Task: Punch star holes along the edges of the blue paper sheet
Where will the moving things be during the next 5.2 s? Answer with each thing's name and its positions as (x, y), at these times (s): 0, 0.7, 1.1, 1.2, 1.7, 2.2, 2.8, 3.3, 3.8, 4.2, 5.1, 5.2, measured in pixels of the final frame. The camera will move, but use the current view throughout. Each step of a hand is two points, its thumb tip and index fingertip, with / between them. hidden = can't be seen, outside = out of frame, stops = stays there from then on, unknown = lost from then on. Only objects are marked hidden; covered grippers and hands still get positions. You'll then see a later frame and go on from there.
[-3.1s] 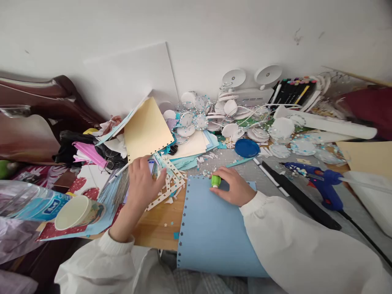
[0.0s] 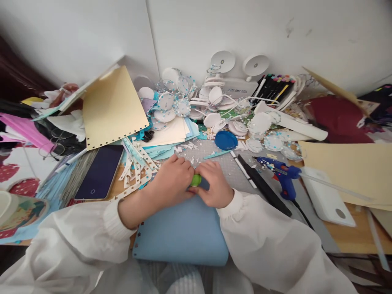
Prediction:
blue paper sheet: (182, 225) (184, 224) (176, 220) (175, 220) (178, 225) (176, 224) (172, 226) (176, 224) (165, 220) (171, 224) (174, 222) (174, 221)
small green craft punch: (196, 180) (195, 179) (197, 177) (196, 178) (198, 181) (196, 179) (196, 180) (197, 179) (197, 177) (199, 180) (202, 164) (202, 160)
left hand: (194, 186)/(187, 179) (191, 190)/(184, 178) (176, 180)/(173, 180) (175, 181)/(172, 180) (198, 189)/(189, 177) (187, 188)/(180, 179) (190, 193)/(186, 177) (196, 189)/(188, 179) (177, 178)/(171, 179) (196, 190)/(189, 178) (187, 185)/(182, 181) (187, 185)/(181, 183)
right hand: (191, 185)/(195, 181) (190, 185)/(192, 178) (189, 185)/(190, 175) (189, 185)/(190, 175) (193, 184)/(196, 180) (189, 185)/(192, 178) (191, 184)/(194, 179) (191, 183)/(194, 179) (191, 184)/(192, 175) (193, 185)/(196, 180) (200, 166)/(196, 162) (204, 162)/(196, 160)

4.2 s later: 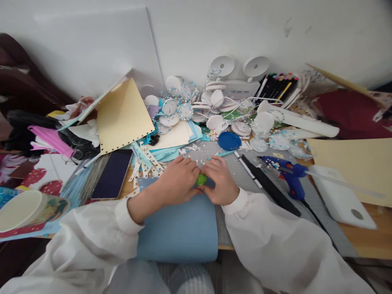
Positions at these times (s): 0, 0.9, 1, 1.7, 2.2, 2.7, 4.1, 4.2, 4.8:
blue paper sheet: (177, 222) (179, 218) (179, 216) (178, 215) (176, 219) (171, 252) (193, 224) (192, 222) (190, 218)
small green craft punch: (202, 180) (203, 163) (203, 160) (208, 156) (209, 159) (208, 167) (208, 155) (203, 161) (192, 176)
left hand: (200, 189)/(193, 177) (191, 185)/(186, 181) (191, 184)/(185, 183) (189, 182)/(186, 181) (173, 181)/(169, 186) (167, 226)/(170, 227) (182, 199)/(167, 200) (182, 198)/(167, 199) (186, 190)/(172, 198)
right hand: (196, 184)/(199, 180) (202, 166)/(198, 162) (206, 162)/(199, 160) (203, 161)/(206, 153) (204, 164)/(205, 154) (227, 195)/(219, 179) (208, 156)/(207, 152) (202, 165)/(204, 156) (193, 185)/(188, 169)

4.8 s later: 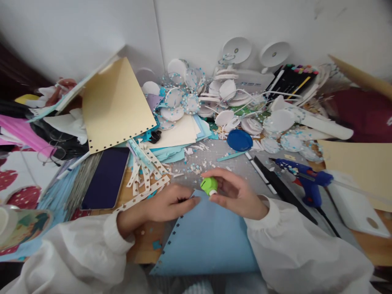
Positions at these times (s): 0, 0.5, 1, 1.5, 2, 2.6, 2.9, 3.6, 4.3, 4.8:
blue paper sheet: (206, 235) (205, 239) (205, 240) (204, 243) (204, 241) (204, 244) (204, 244) (205, 240) (204, 238) (203, 237)
small green craft punch: (209, 186) (206, 193) (207, 195) (205, 198) (205, 199) (203, 199) (203, 199) (204, 196) (211, 191) (209, 194)
left hand: (199, 200)/(182, 209) (200, 201)/(185, 209) (201, 206)/(181, 209) (199, 206)/(182, 212) (200, 206)/(183, 213) (209, 220)/(192, 205) (208, 228)/(190, 206) (197, 203)/(183, 211) (199, 202)/(182, 209) (199, 202)/(187, 207)
right hand: (211, 198)/(204, 177) (206, 206)/(197, 181) (204, 210)/(197, 191) (201, 215)/(197, 194) (199, 211)/(200, 199) (197, 206)/(199, 200) (197, 210)/(198, 200) (200, 212)/(196, 192) (203, 203)/(203, 188) (203, 210)/(201, 191)

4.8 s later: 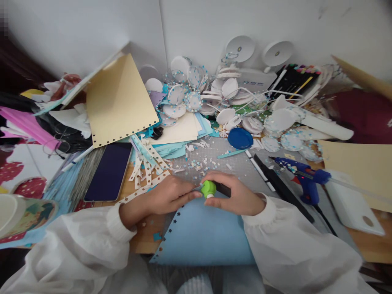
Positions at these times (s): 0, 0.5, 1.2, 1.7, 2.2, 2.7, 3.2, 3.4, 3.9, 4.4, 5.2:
blue paper sheet: (202, 229) (202, 231) (200, 233) (193, 231) (193, 229) (193, 230) (194, 233) (194, 233) (194, 231) stops
small green craft punch: (208, 189) (207, 192) (205, 189) (202, 187) (207, 182) (204, 189) (202, 192) (201, 191) (203, 188) (216, 166) (205, 190)
left hand: (199, 196)/(187, 201) (210, 220)/(191, 194) (205, 198)/(193, 194) (193, 189)/(184, 195) (191, 192)/(182, 199) (195, 192)/(186, 194) (204, 209)/(193, 194) (205, 209)/(193, 194) (204, 210)/(193, 190) (199, 185)/(200, 184) (198, 187)/(197, 195)
right hand: (202, 203)/(201, 186) (200, 202)/(202, 194) (199, 196)/(200, 189) (196, 199)/(195, 184) (201, 196)/(199, 183) (198, 199)/(198, 188) (201, 197)/(198, 192) (201, 197)/(197, 192) (198, 199)/(198, 187) (215, 169)/(209, 164) (201, 208)/(195, 188)

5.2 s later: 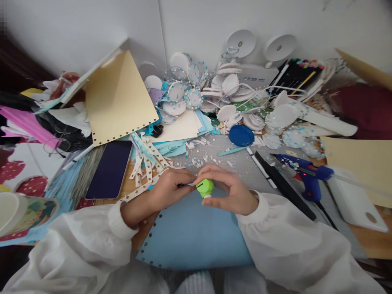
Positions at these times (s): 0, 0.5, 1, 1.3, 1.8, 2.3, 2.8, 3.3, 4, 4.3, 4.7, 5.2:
small green craft punch: (205, 188) (207, 186) (214, 173) (214, 177) (214, 185) (225, 171) (227, 166) (212, 178) (206, 184) (204, 184) (205, 186) (203, 187)
left hand: (199, 185)/(198, 193) (201, 186)/(199, 192) (202, 188)/(200, 192) (201, 189)/(203, 189) (196, 187)/(199, 188) (200, 190)/(204, 186) (199, 188)/(203, 182) (197, 181)/(196, 184) (195, 182)/(197, 185) (196, 184)/(194, 190) (195, 185)/(193, 192) (209, 206)/(196, 191)
right hand: (201, 205)/(195, 186) (203, 203)/(197, 185) (212, 184)/(206, 171) (204, 183)/(202, 175) (199, 188)/(200, 189) (208, 169)/(211, 170) (213, 165)/(220, 163) (201, 190)/(201, 176) (200, 196)/(194, 178) (198, 198)/(194, 177) (195, 196)/(203, 190) (195, 196)/(201, 191)

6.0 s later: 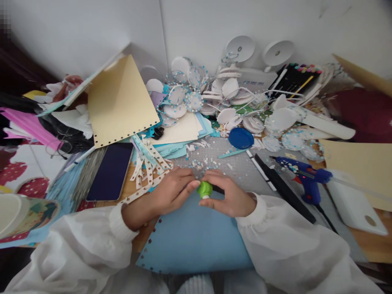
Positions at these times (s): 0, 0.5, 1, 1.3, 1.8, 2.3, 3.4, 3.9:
small green craft punch: (205, 189) (207, 190) (207, 189) (207, 188) (213, 172) (222, 182) (229, 172) (223, 173)
left hand: (198, 183)/(194, 191) (197, 184)/(195, 192) (199, 190)/(192, 195) (196, 188)/(190, 197) (198, 192)/(199, 192) (197, 191)/(203, 190) (197, 193)/(201, 192) (197, 187)/(200, 186)
right hand: (198, 204)/(202, 192) (198, 205)/(203, 194) (198, 203)/(204, 192) (199, 201)/(203, 190) (216, 172)/(207, 177) (206, 186)/(207, 188) (214, 170)/(214, 171) (208, 171)/(212, 171)

